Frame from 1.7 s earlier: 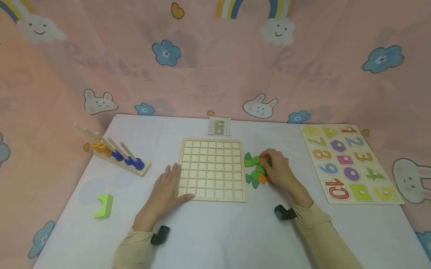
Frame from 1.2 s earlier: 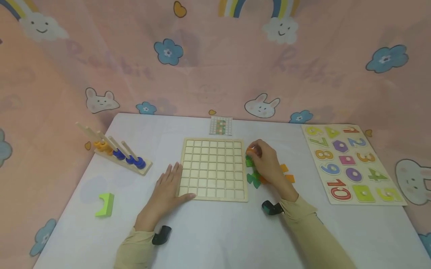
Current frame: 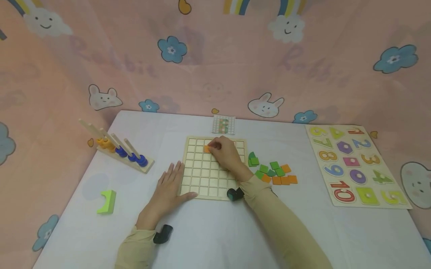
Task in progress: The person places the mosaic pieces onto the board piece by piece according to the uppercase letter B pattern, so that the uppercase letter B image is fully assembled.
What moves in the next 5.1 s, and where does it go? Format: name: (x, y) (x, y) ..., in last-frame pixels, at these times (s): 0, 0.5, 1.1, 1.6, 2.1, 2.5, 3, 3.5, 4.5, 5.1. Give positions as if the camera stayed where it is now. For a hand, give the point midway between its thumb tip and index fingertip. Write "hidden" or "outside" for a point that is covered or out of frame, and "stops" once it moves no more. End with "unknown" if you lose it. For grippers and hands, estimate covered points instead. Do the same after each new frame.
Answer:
green square tile: (254, 160) (254, 160) (254, 160) (255, 161) (250, 157) (232, 154) (219, 151) (216, 150) stops
right hand: (214, 148) (218, 148) (251, 157) (260, 162) (254, 158) (237, 155) (224, 151) (222, 149) (237, 150) (257, 156)

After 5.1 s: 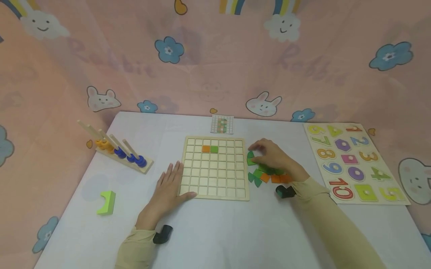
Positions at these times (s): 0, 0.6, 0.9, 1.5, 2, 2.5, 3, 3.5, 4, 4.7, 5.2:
dark green quarter-circle tile: (251, 155) (250, 152) (240, 149) (224, 149) stops
green square tile: (251, 162) (251, 162) (251, 162) (251, 162) (251, 162) (251, 162) (251, 162) (251, 162) (252, 166) (247, 155) (218, 154)
right hand: (255, 155) (256, 150) (246, 149) (230, 149) (228, 149) (229, 150) (246, 154) (257, 170) (257, 168) (251, 155) (224, 154)

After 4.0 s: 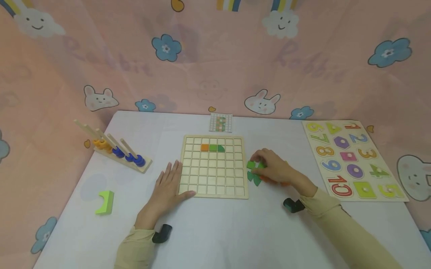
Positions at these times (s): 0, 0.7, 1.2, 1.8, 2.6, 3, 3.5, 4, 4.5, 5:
green square tile: (251, 164) (245, 154) (217, 153) (208, 152) (204, 155) stops
right hand: (256, 167) (250, 154) (223, 153) (215, 151) (212, 154) (227, 155) (256, 163) (274, 169) stops

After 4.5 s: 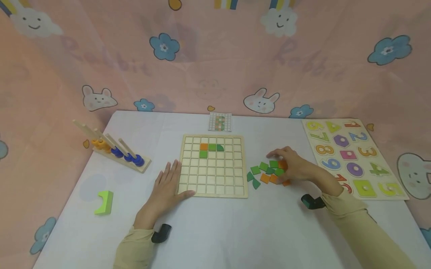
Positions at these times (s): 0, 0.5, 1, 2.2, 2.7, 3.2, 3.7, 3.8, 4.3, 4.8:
orange square tile: (283, 164) (278, 165) (279, 167) (257, 153) (233, 151) (221, 155) stops
right hand: (275, 169) (274, 167) (278, 165) (261, 151) (237, 150) (227, 152) (236, 152) (240, 152) (262, 161) (272, 169)

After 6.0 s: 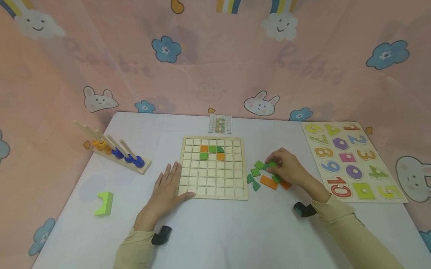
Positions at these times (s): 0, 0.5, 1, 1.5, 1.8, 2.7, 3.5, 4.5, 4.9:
orange square tile: (265, 180) (265, 180) (263, 176) (244, 165) (221, 164) (203, 163) stops
green square tile: (259, 165) (259, 165) (259, 165) (259, 165) (259, 165) (259, 165) hidden (255, 163) (251, 158)
right hand: (271, 167) (266, 169) (269, 178) (250, 167) (228, 165) (209, 165) (238, 161) (263, 163) (259, 157)

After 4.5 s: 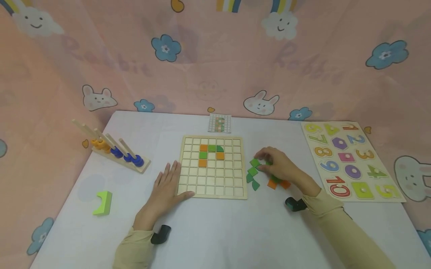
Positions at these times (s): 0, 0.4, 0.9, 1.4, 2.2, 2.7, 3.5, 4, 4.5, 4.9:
green square tile: (255, 162) (251, 157) (229, 157) (214, 161) (211, 163) stops
dark green quarter-circle tile: (262, 168) (262, 168) (262, 168) (262, 168) (262, 168) (263, 168) (265, 167) (250, 164) (231, 163) (223, 163)
right hand: (262, 163) (258, 156) (237, 156) (222, 159) (225, 159) (249, 159) (267, 169) (254, 162) (238, 162) (230, 162)

